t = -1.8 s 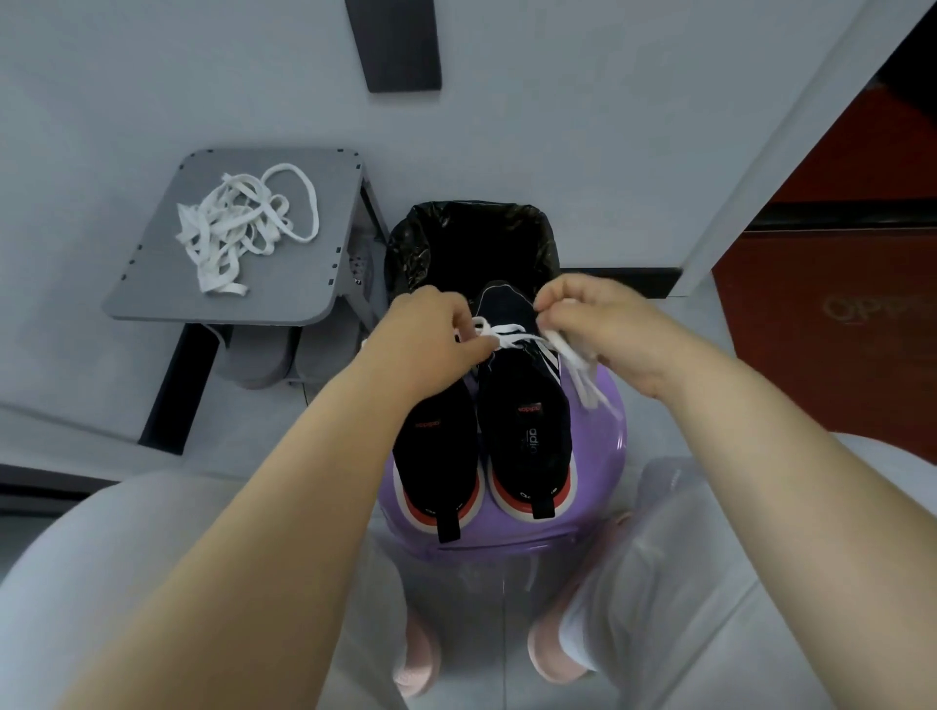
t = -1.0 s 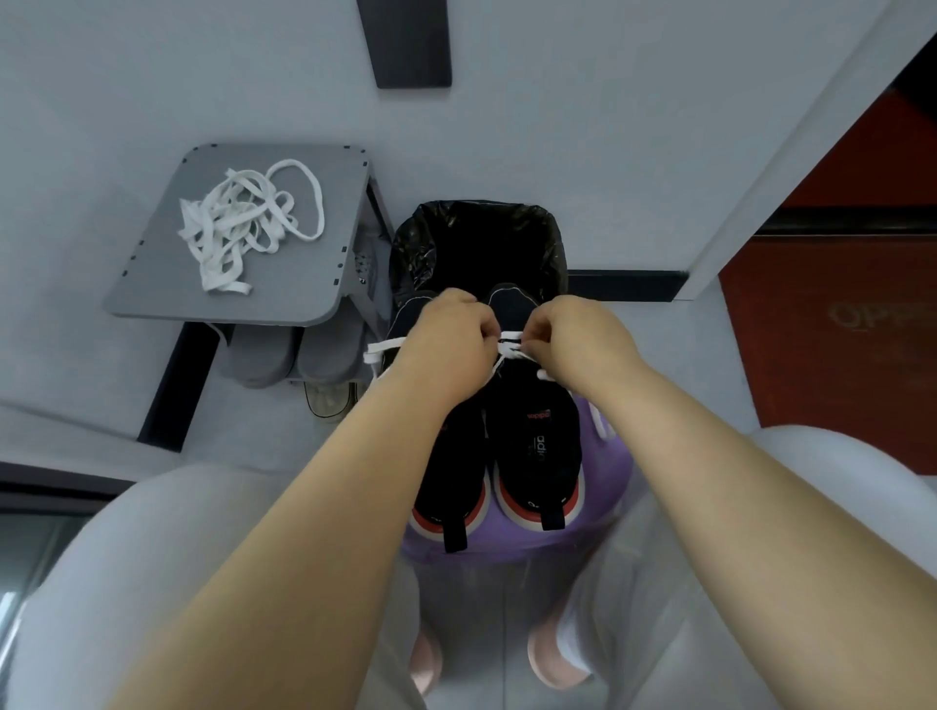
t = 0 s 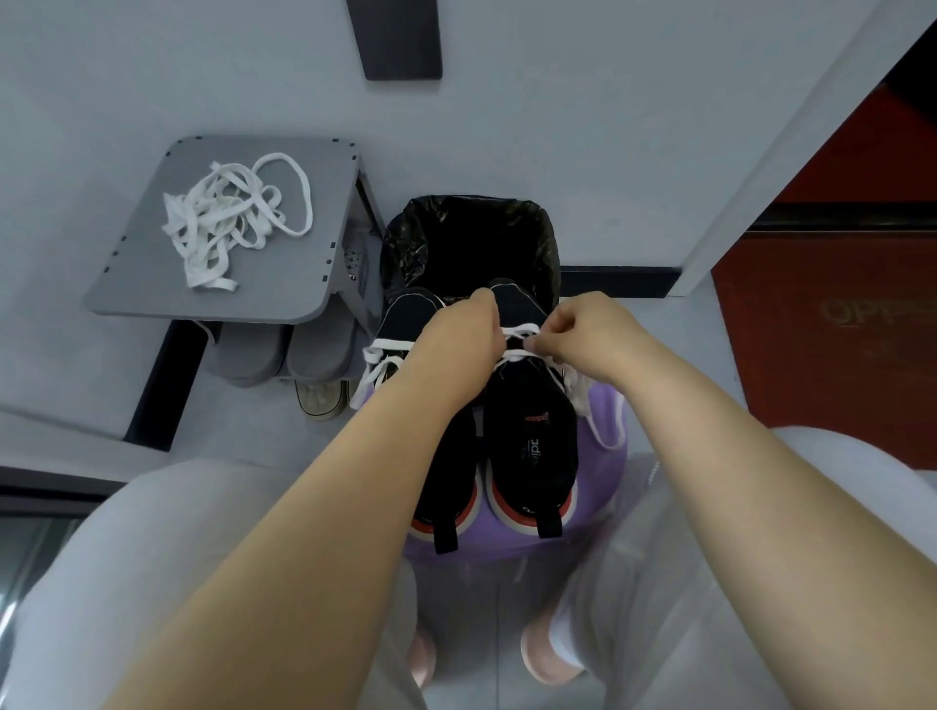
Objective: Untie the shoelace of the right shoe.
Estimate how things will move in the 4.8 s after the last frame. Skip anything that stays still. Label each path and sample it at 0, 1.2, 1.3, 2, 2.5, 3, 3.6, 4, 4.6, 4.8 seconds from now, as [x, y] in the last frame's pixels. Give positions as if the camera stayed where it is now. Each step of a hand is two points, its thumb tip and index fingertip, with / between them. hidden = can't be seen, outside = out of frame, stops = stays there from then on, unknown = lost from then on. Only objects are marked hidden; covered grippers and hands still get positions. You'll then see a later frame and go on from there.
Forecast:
left hand: [489, 319]/[485, 320] [478, 311]/[478, 325] [468, 322]/[461, 328] [403, 285]/[406, 293] [454, 328]/[492, 330] [374, 272]/[401, 266] [265, 245]/[276, 209] [476, 330]/[478, 333] [256, 275]/[254, 291] [312, 275]/[317, 258]
right hand: [524, 340]/[538, 347] [536, 334]/[533, 342] [568, 330]/[553, 335] [590, 321]/[600, 321] [535, 332]/[524, 337] [608, 311]/[599, 309] [570, 310]/[556, 316] [530, 331]/[535, 345] [637, 328]/[643, 336] [592, 312]/[581, 298]

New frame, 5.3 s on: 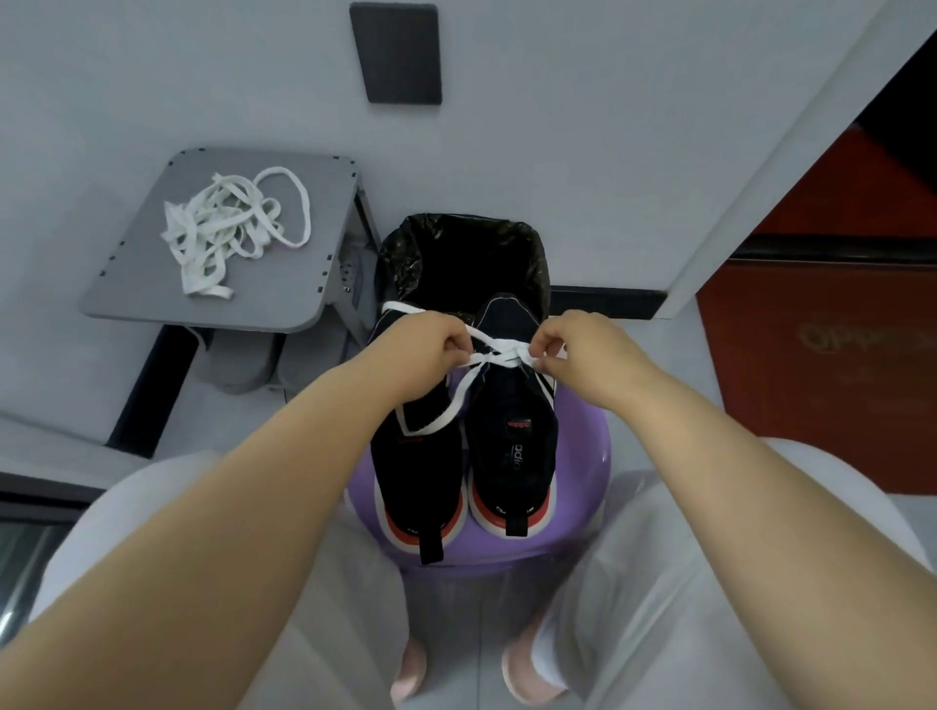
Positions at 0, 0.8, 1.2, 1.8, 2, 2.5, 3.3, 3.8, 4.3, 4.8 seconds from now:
white shoelace: [504, 353] [489, 349] [490, 350] [499, 351] [499, 349] [505, 349] [482, 358] [485, 360] [486, 348] [491, 351]
left hand: [468, 349]/[468, 354] [263, 266]/[266, 260] [473, 341]/[458, 322] [498, 386]/[476, 358] [493, 388]/[470, 369] [495, 388]/[484, 344] [487, 384]/[469, 356] [496, 393]/[474, 368] [498, 393]/[483, 327] [492, 390]/[477, 339]
right hand: [527, 356]/[528, 354] [582, 292]/[592, 307] [513, 352]/[516, 358] [527, 328]/[537, 339] [551, 293]/[553, 311] [530, 327]/[538, 340] [485, 347]/[486, 346] [483, 342]/[477, 339] [490, 297]/[483, 308] [493, 338]/[483, 341]

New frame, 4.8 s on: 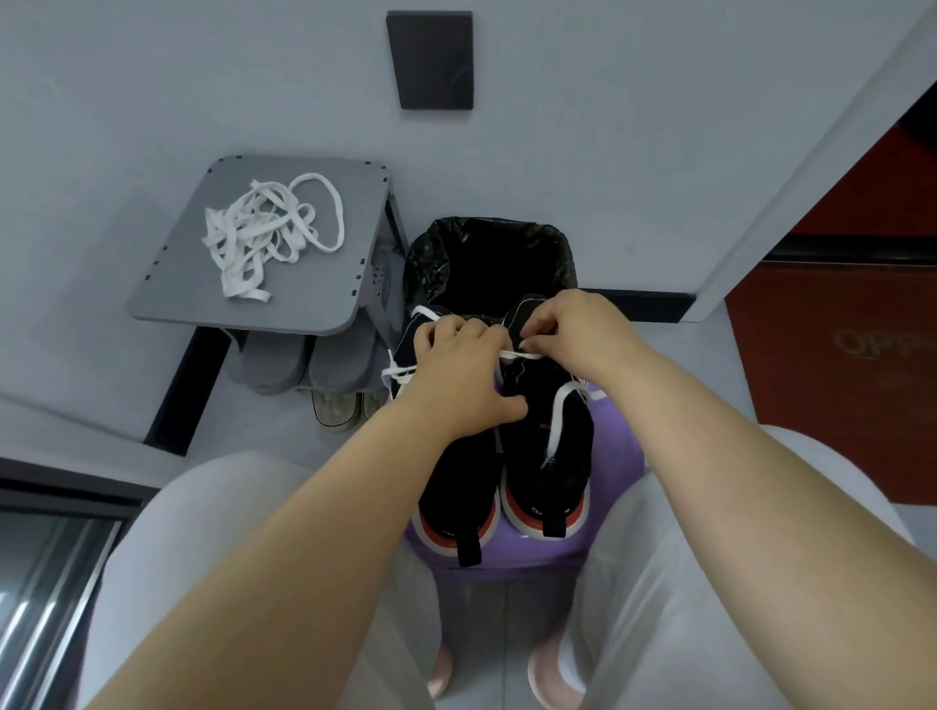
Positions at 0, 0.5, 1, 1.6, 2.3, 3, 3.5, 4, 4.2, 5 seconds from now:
white shoelace: [524, 354] [547, 342] [544, 337] [540, 342] [547, 303] [557, 291] [513, 303] [544, 344] [534, 354] [555, 303]
left hand: [526, 393]/[510, 342] [515, 363]/[518, 354] [518, 364]/[519, 366] [515, 372]/[519, 354] [518, 374]/[519, 365] [513, 372]/[511, 338] [518, 368]/[499, 342] [514, 366]/[504, 361] [511, 369]/[509, 354] [509, 369]/[505, 335]
right hand: [526, 342]/[516, 344] [612, 255]/[600, 243] [570, 251]/[559, 258] [557, 232]/[552, 237] [607, 205]/[610, 204] [579, 230]/[582, 228] [497, 294]/[493, 302] [554, 343]/[527, 331] [550, 343]/[544, 347] [578, 258]/[570, 270]

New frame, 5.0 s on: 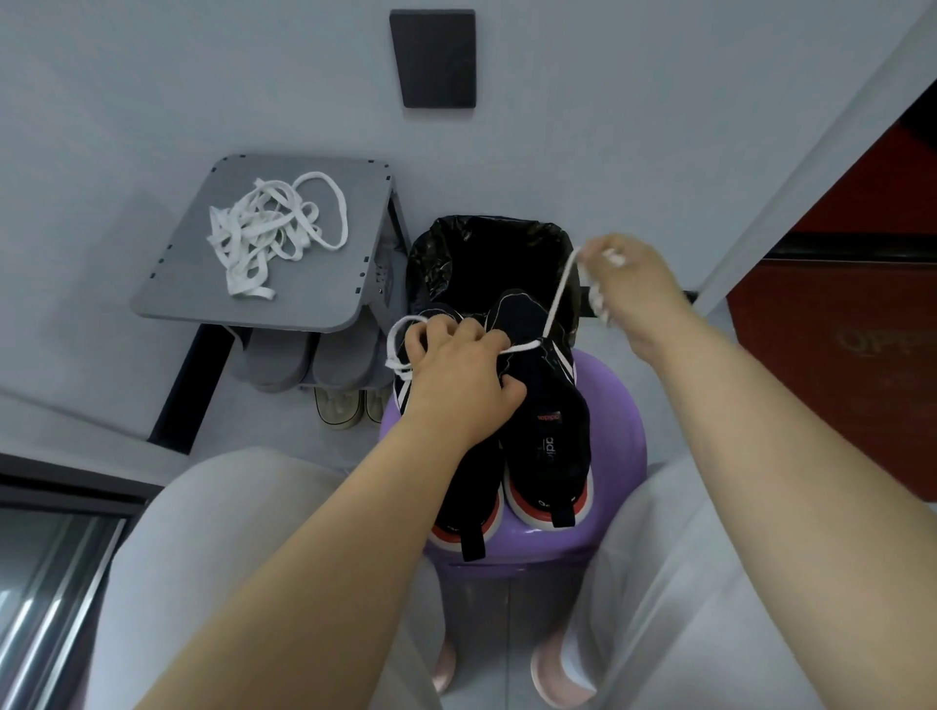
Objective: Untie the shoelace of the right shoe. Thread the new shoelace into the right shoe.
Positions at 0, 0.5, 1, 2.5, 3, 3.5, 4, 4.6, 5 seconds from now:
white shoelace: [558, 300] [546, 317] [553, 330] [555, 322] [546, 323] [602, 298] [589, 350] [475, 324] [475, 324]
left hand: [513, 365]/[508, 332] [512, 366]/[505, 333] [512, 365]/[505, 334] [523, 369]/[508, 340] [521, 370]/[508, 342] [515, 371]/[501, 352] [515, 372]/[498, 366] [506, 379]/[488, 369] [374, 365]/[370, 359]
right hand: [581, 255]/[573, 266] [542, 301]/[545, 311] [535, 341]/[547, 343] [547, 311]/[544, 329] [533, 333]/[554, 341] [617, 239]/[615, 247] [556, 302]/[562, 323] [498, 204]/[506, 224] [316, 264]/[326, 225]

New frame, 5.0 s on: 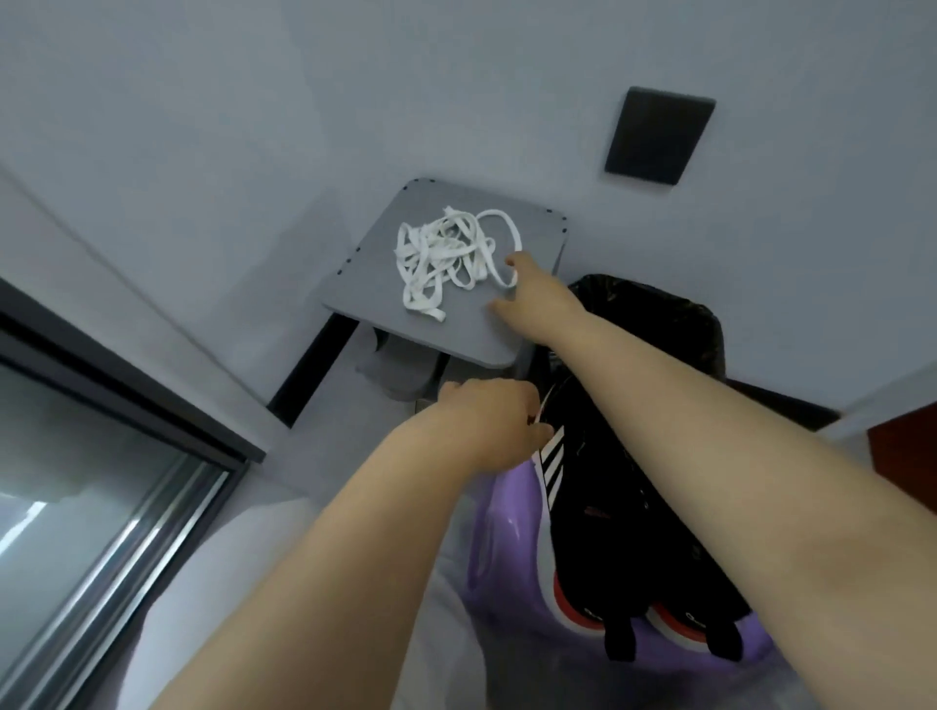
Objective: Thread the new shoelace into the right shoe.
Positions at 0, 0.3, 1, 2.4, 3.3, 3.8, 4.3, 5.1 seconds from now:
white shoelace: [471, 249] [478, 246] [566, 337] [660, 379] [760, 362] [835, 430] [736, 436] [814, 455]
left hand: [551, 420]/[536, 409] [513, 280]/[541, 322] [359, 184]/[361, 169] [439, 207]/[471, 210] [541, 313]/[535, 293] [647, 459]/[598, 471] [642, 392]/[636, 453] [723, 414]/[713, 418]
right hand: [493, 300]/[507, 264] [512, 227]/[509, 242] [787, 409]/[817, 436] [901, 382]/outside [895, 369]/[915, 409] outside [777, 404]/[766, 401] [887, 368]/[910, 366]

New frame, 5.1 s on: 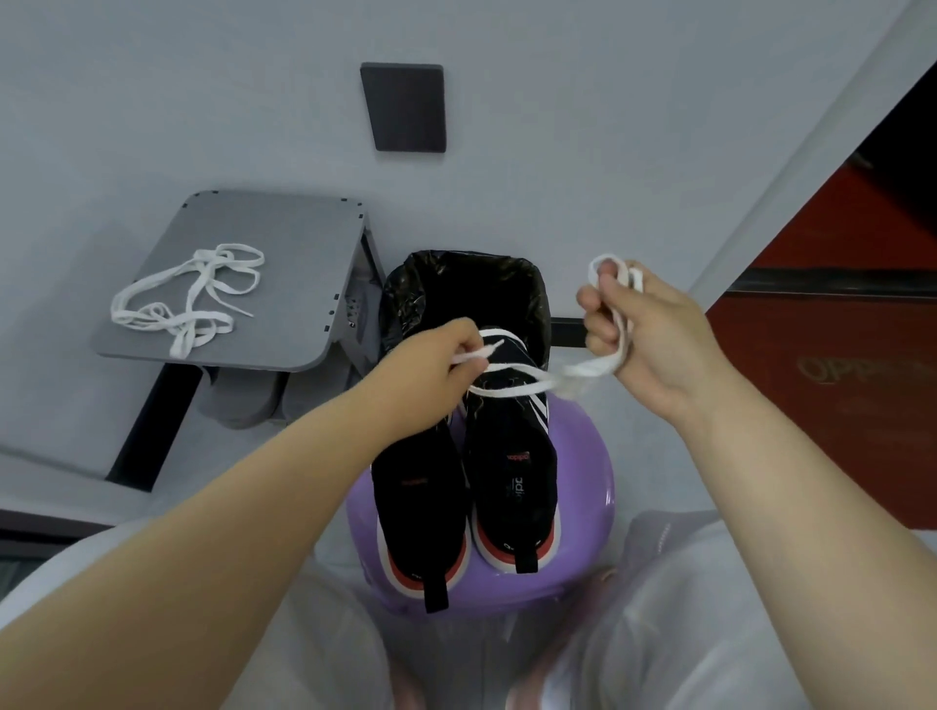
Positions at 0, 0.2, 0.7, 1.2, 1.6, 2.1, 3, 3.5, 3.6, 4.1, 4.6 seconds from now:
white shoelace: [571, 372] [563, 327] [520, 367] [476, 355] [487, 357] [477, 352] [492, 346] [498, 346] [498, 346] [484, 344] [480, 347]
left hand: [489, 357]/[481, 363] [539, 392]/[524, 371] [499, 372]/[467, 362] [486, 362]/[474, 349] [457, 319]/[458, 351] [439, 360]/[447, 362] [476, 359]/[483, 362] [477, 363]/[484, 348] [477, 366]/[486, 353] [498, 396]/[474, 382] [466, 387]/[481, 370]
right hand: [594, 281]/[597, 276] [576, 241]/[588, 232] [555, 374]/[570, 341] [481, 385]/[475, 382] [515, 359]/[501, 379] [513, 344]/[493, 336] [522, 365]/[504, 368] [497, 388]/[508, 380] [503, 406]/[511, 383] [522, 395]/[503, 369] [522, 398]/[512, 396]

